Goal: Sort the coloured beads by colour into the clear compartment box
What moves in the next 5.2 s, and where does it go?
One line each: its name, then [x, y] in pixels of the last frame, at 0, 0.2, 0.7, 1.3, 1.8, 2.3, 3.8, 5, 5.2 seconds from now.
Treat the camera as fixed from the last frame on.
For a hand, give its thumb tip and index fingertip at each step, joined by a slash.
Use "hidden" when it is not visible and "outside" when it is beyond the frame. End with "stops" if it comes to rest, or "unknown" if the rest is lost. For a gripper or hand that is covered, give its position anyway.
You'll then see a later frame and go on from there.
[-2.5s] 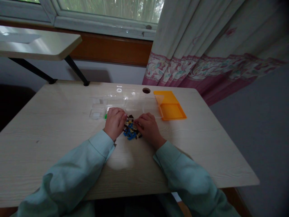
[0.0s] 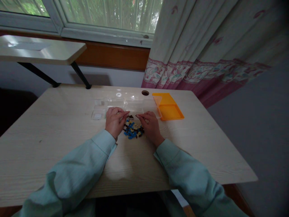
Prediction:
left hand: [127, 115]/[130, 112] [129, 117]/[133, 112] [133, 120]/[135, 116] [132, 120]/[135, 116] [128, 116]/[127, 119] [129, 116]/[127, 119] [130, 116]/[129, 117] [128, 115]/[129, 113] [128, 115]/[129, 113]
right hand: [138, 117]/[137, 116] [138, 117]/[137, 116] [137, 119]/[134, 118] [136, 119]/[134, 119] [134, 125]/[131, 123] [133, 126]/[133, 124] [134, 126]/[135, 125] [138, 119]/[137, 118] [138, 118]/[138, 118]

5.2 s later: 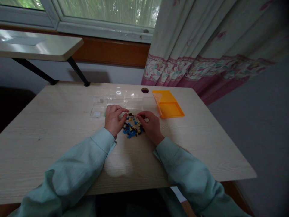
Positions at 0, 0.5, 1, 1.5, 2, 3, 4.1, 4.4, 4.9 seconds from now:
left hand: [127, 113]/[128, 111] [131, 117]/[133, 113] [134, 120]/[134, 116] [130, 115]/[130, 114] [128, 113]/[128, 112] [126, 112]/[128, 110] [127, 113]/[129, 110] [130, 116]/[133, 113] [133, 118]/[133, 115]
right hand: [138, 116]/[137, 116] [138, 116]/[136, 115] [135, 117]/[136, 120] [138, 115]/[136, 117] [141, 114]/[138, 116] [129, 127]/[126, 124] [132, 122]/[131, 121] [136, 116]/[134, 116] [136, 117]/[134, 117]

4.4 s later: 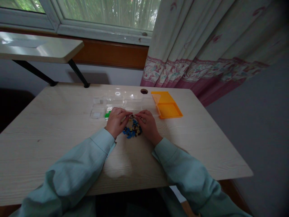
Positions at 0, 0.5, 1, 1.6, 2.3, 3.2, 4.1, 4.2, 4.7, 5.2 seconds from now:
left hand: [130, 116]/[132, 113] [132, 119]/[132, 115] [130, 115]/[128, 113] [128, 114]/[127, 112] [128, 114]/[127, 112] [125, 113]/[127, 110] [132, 120]/[133, 116] [132, 119]/[133, 116] [128, 114]/[127, 114] [128, 114]/[126, 113]
right hand: [135, 117]/[134, 116] [135, 117]/[133, 118] [134, 119]/[133, 118] [129, 129]/[127, 127] [131, 126]/[130, 125] [137, 117]/[135, 115] [135, 117]/[134, 120] [136, 117]/[134, 120] [133, 121]/[131, 121] [128, 130]/[127, 129]

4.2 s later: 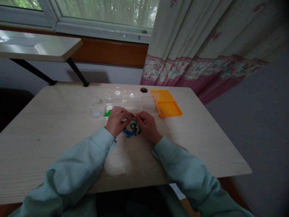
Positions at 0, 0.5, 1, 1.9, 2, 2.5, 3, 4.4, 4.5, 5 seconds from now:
small grey bead: hidden hidden hidden hidden [127, 125] [133, 116] [133, 115] hidden hidden hidden
left hand: [132, 118]/[133, 114] [128, 112]/[126, 112] [127, 112]/[126, 112] [126, 112]/[128, 110] [127, 112]/[128, 110] [131, 116]/[132, 115] [131, 116]/[131, 115] [128, 113]/[128, 112] stops
right hand: [135, 116]/[133, 118] [133, 120]/[130, 119] [128, 129]/[126, 128] [128, 128]/[127, 127] [129, 126]/[128, 125] [135, 116]/[134, 116] [135, 116]/[134, 115] [135, 122]/[134, 122] [135, 120]/[134, 120] [138, 113]/[138, 114]

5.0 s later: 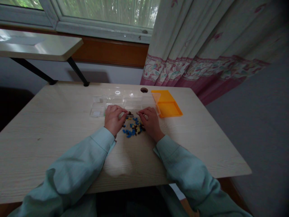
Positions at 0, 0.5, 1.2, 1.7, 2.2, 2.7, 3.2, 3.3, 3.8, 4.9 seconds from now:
left hand: [128, 113]/[127, 112] [127, 112]/[127, 111] [133, 119]/[134, 113] [133, 119]/[133, 115] [129, 113]/[128, 113] [128, 112]/[126, 112] [128, 112]/[126, 112] [128, 112]/[127, 112] [128, 112]/[127, 112] [131, 117]/[133, 112]
right hand: [139, 113]/[138, 114] [139, 113]/[139, 114] [135, 116]/[135, 117] [134, 117]/[134, 117] [135, 117]/[134, 116] [129, 129]/[127, 125] [124, 129]/[123, 126] [124, 128]/[123, 126] [129, 123]/[129, 122] [136, 114]/[137, 116]

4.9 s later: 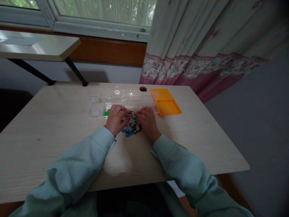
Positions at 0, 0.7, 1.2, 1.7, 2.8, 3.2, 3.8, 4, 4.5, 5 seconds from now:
left hand: [130, 116]/[132, 111] [132, 117]/[133, 114] [128, 112]/[128, 110] [127, 111]/[126, 110] [130, 116]/[133, 112] [133, 118]/[132, 114] [130, 114]/[131, 112] [129, 113]/[129, 111] stops
right hand: [136, 113]/[136, 115] [134, 114]/[134, 116] [136, 123]/[134, 121] [137, 125]/[135, 125] [136, 114]/[136, 114] [134, 114]/[135, 116] [135, 115]/[134, 115] [135, 118]/[133, 117] [133, 135]/[132, 122] [130, 137]/[132, 139]

